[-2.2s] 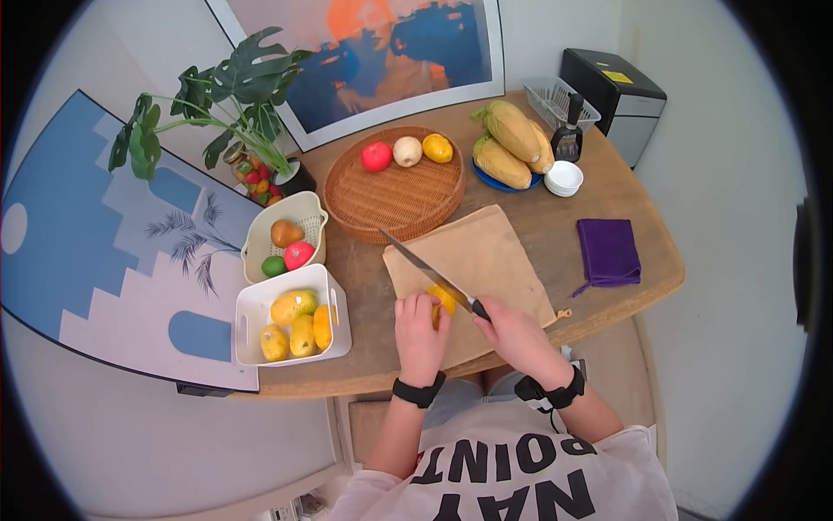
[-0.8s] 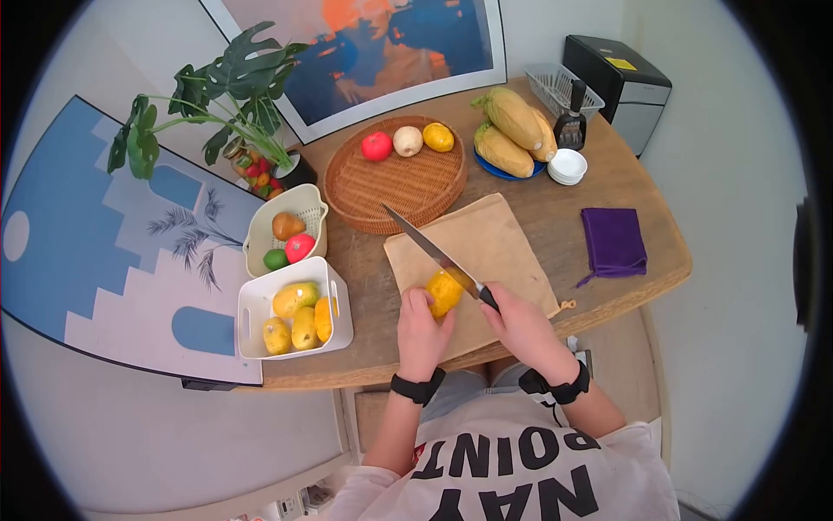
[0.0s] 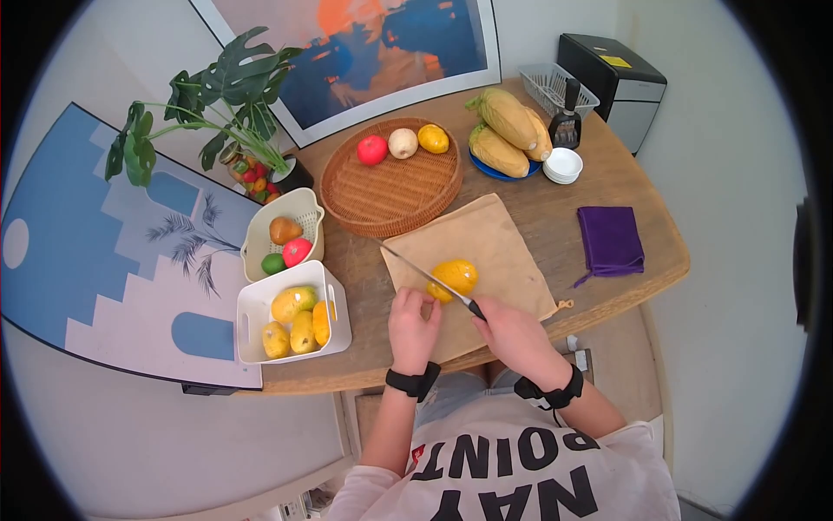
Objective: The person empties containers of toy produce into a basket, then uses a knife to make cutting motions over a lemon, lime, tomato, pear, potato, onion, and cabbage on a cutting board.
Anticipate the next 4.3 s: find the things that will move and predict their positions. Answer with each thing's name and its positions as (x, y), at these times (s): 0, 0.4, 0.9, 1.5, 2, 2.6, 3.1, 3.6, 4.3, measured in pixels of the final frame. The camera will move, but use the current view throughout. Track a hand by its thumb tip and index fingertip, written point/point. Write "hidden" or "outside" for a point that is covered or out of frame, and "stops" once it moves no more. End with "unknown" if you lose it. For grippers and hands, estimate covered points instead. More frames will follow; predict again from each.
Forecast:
black-handled kitchen knife: (442, 285) (472, 260) (477, 256) (476, 247) (465, 266) (460, 268) (451, 266) (450, 267) (447, 280)
left hand: (435, 306)/(428, 302) (465, 298)/(452, 271) (465, 283)/(448, 257) (456, 284)/(450, 268) (447, 282)/(439, 271) (435, 281)/(430, 275) (433, 284)/(426, 282) stops
right hand: (478, 323)/(479, 304) (499, 303)/(505, 286) (506, 298)/(512, 286) (503, 294)/(509, 281) (492, 303)/(498, 291) (487, 307)/(494, 296) (482, 311)/(491, 303) (481, 310)/(491, 304) (477, 317)/(484, 307)

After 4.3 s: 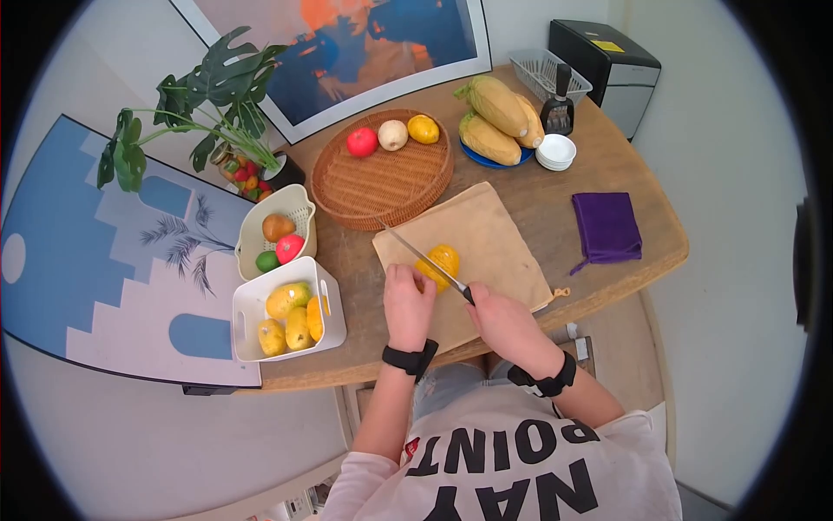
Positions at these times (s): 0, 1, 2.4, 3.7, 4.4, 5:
black-handled kitchen knife: (439, 271) (430, 277) (457, 255) (438, 261) (438, 259) (432, 272)
left hand: (422, 278)/(415, 279) (418, 283)/(412, 284) (443, 274)/(432, 264) (429, 276)/(422, 275) (425, 277)/(419, 277) (423, 279)/(418, 279)
right hand: (470, 308)/(477, 298) (465, 315)/(472, 301) (484, 295)/(492, 287) (472, 303)/(480, 294) (473, 303)/(480, 294) (466, 310)/(473, 300)

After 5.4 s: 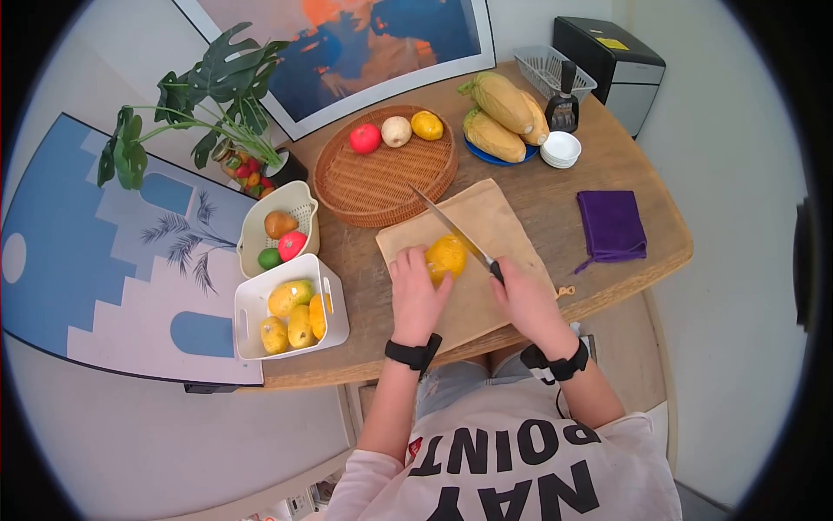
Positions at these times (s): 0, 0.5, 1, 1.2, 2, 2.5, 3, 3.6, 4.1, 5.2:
black-handled kitchen knife: (467, 242) (476, 248) (473, 247) (473, 246) (474, 245) (476, 245) (475, 244) (483, 254) (477, 248) (461, 253)
yellow oval toy potato: (445, 257) (385, 244) (298, 291) (302, 285) stops
yellow lumpy toy potato: (427, 126) (427, 126) (427, 126) (427, 126) (427, 127) (405, 133) (406, 159) (454, 205) (459, 267) (449, 271)
cream toy onion: (396, 132) (396, 132) (396, 132) (396, 132) (396, 132) (365, 144) (344, 193) stops
left hand: (440, 274)/(426, 248) (398, 262)/(375, 222) (315, 267)/(270, 245) (380, 212)/(353, 179) (423, 147)/(431, 118) (418, 160)/(418, 141) (410, 173)/(405, 154) (453, 230)/(447, 186) (463, 284)/(455, 259) (443, 285)/(437, 277)

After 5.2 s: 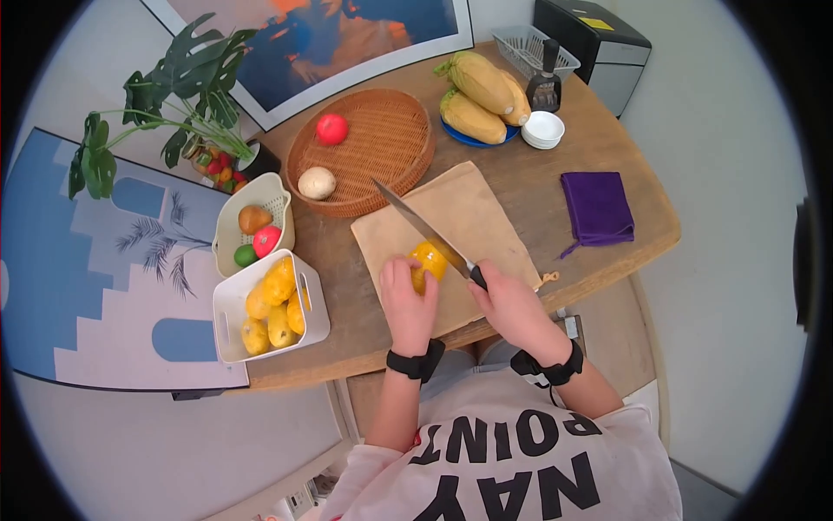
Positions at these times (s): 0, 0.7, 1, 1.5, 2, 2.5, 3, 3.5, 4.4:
black-handled kitchen knife: (440, 242) (432, 243) (428, 252) (421, 260) (417, 268) (456, 236) (452, 245) (437, 240) (423, 241)
yellow lumpy toy potato: (428, 262) (425, 264) (427, 264) (429, 262) (428, 262) (431, 261) (423, 257) (413, 257) (411, 256)
left hand: (423, 276)/(417, 268) (418, 273)/(411, 269) (415, 276)/(411, 277) (417, 281)/(411, 283) (415, 284)/(408, 284) (416, 288)/(443, 264) (426, 271)/(413, 246) (412, 268)/(398, 251) (401, 267)/(395, 267)
right hand: (472, 287)/(484, 280) (466, 288)/(479, 281) (464, 294)/(478, 287) (462, 303)/(473, 293) (460, 309)/(472, 298) (485, 280)/(497, 273) (482, 284)/(494, 279) (463, 286)/(476, 280) (461, 285)/(472, 279)

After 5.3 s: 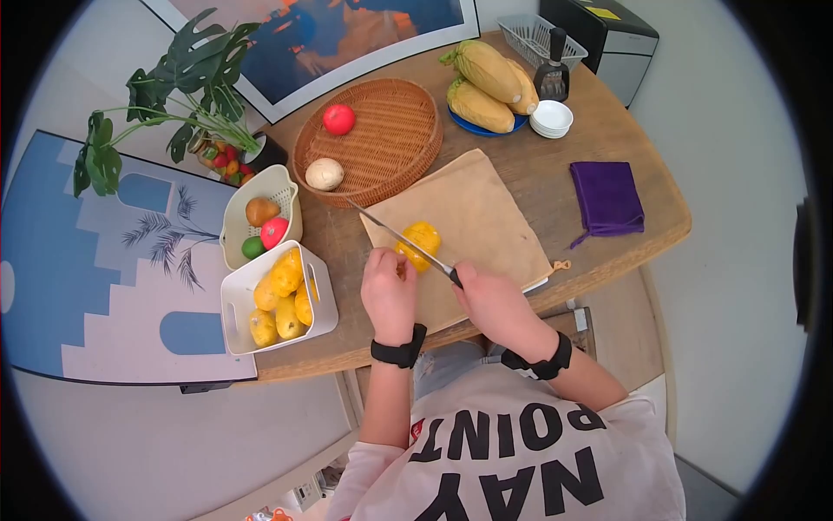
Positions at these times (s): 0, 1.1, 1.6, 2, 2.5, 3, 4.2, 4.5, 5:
black-handled kitchen knife: (416, 251) (414, 250) (463, 226) stops
yellow lumpy toy potato: (418, 245) (423, 241) (427, 234) (285, 185) (281, 195) (277, 203) stops
red toy tomato: (338, 119) (338, 119) (338, 119) (338, 119) (338, 119) (345, 118) (443, 246) stops
left hand: (406, 265)/(402, 264) (403, 271)/(398, 273) (430, 257)/(419, 217) (295, 200)/(272, 165) (307, 159)/(288, 127) (351, 135)/(338, 107) (460, 262)/(440, 216) (457, 263)/(433, 219) (457, 262)/(431, 219)
right hand: (457, 289)/(466, 280) (455, 293)/(464, 283) (493, 262)/(503, 254) (493, 263)/(503, 258) (493, 263)/(504, 258) (492, 260)/(501, 253) stops

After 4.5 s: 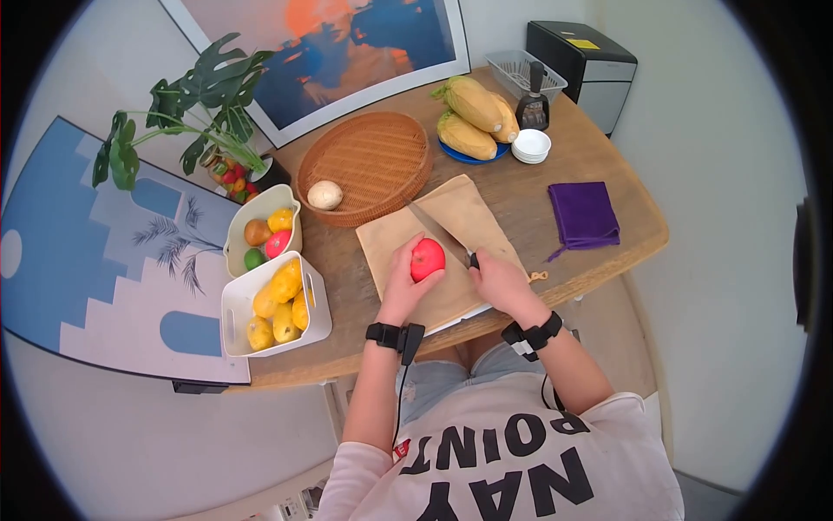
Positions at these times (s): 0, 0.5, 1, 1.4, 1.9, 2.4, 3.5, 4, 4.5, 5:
right hand: (472, 272)/(482, 265) (472, 269)/(481, 264) (472, 270)/(480, 265) (472, 270)/(481, 265) (472, 270)/(481, 263) (477, 272)/(483, 265) (415, 452)/(381, 437) (335, 325)/(318, 276) (236, 329)/(225, 307) (406, 356)/(393, 344)

